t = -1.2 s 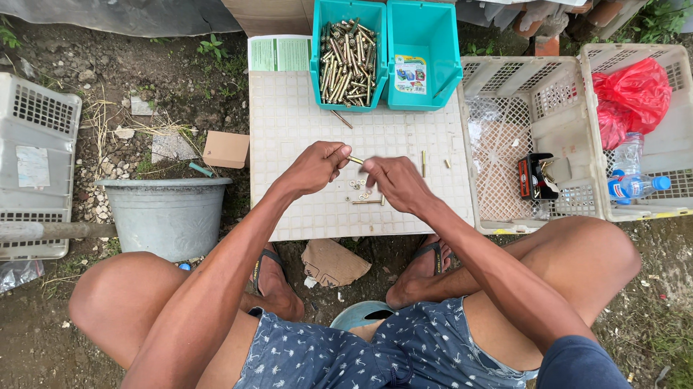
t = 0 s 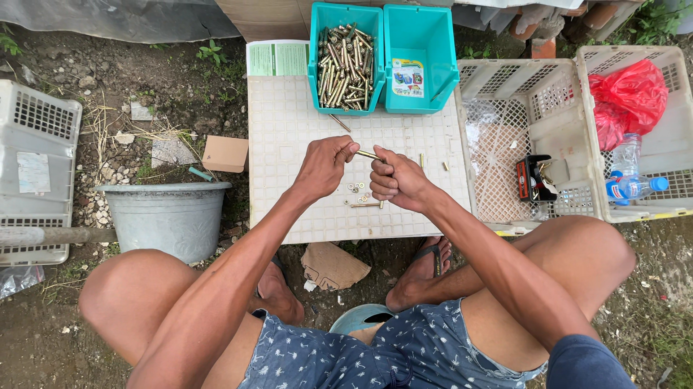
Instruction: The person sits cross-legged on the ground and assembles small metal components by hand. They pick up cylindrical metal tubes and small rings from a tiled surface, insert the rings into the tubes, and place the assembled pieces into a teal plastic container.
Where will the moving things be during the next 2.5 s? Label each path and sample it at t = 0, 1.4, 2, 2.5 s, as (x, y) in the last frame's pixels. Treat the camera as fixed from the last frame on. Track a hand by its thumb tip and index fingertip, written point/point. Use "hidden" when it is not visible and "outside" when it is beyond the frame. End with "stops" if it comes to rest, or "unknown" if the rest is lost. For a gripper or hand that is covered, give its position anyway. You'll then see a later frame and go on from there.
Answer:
brass-colored metal tube: (366, 155) (328, 155) hidden hidden
left hand: (353, 141)/(347, 161) (312, 145)/(313, 162) (297, 153)/(297, 161) (302, 171)/(301, 170)
right hand: (373, 148)/(393, 171) (339, 151)/(338, 168) (348, 113)/(353, 111) (346, 134)/(346, 131)

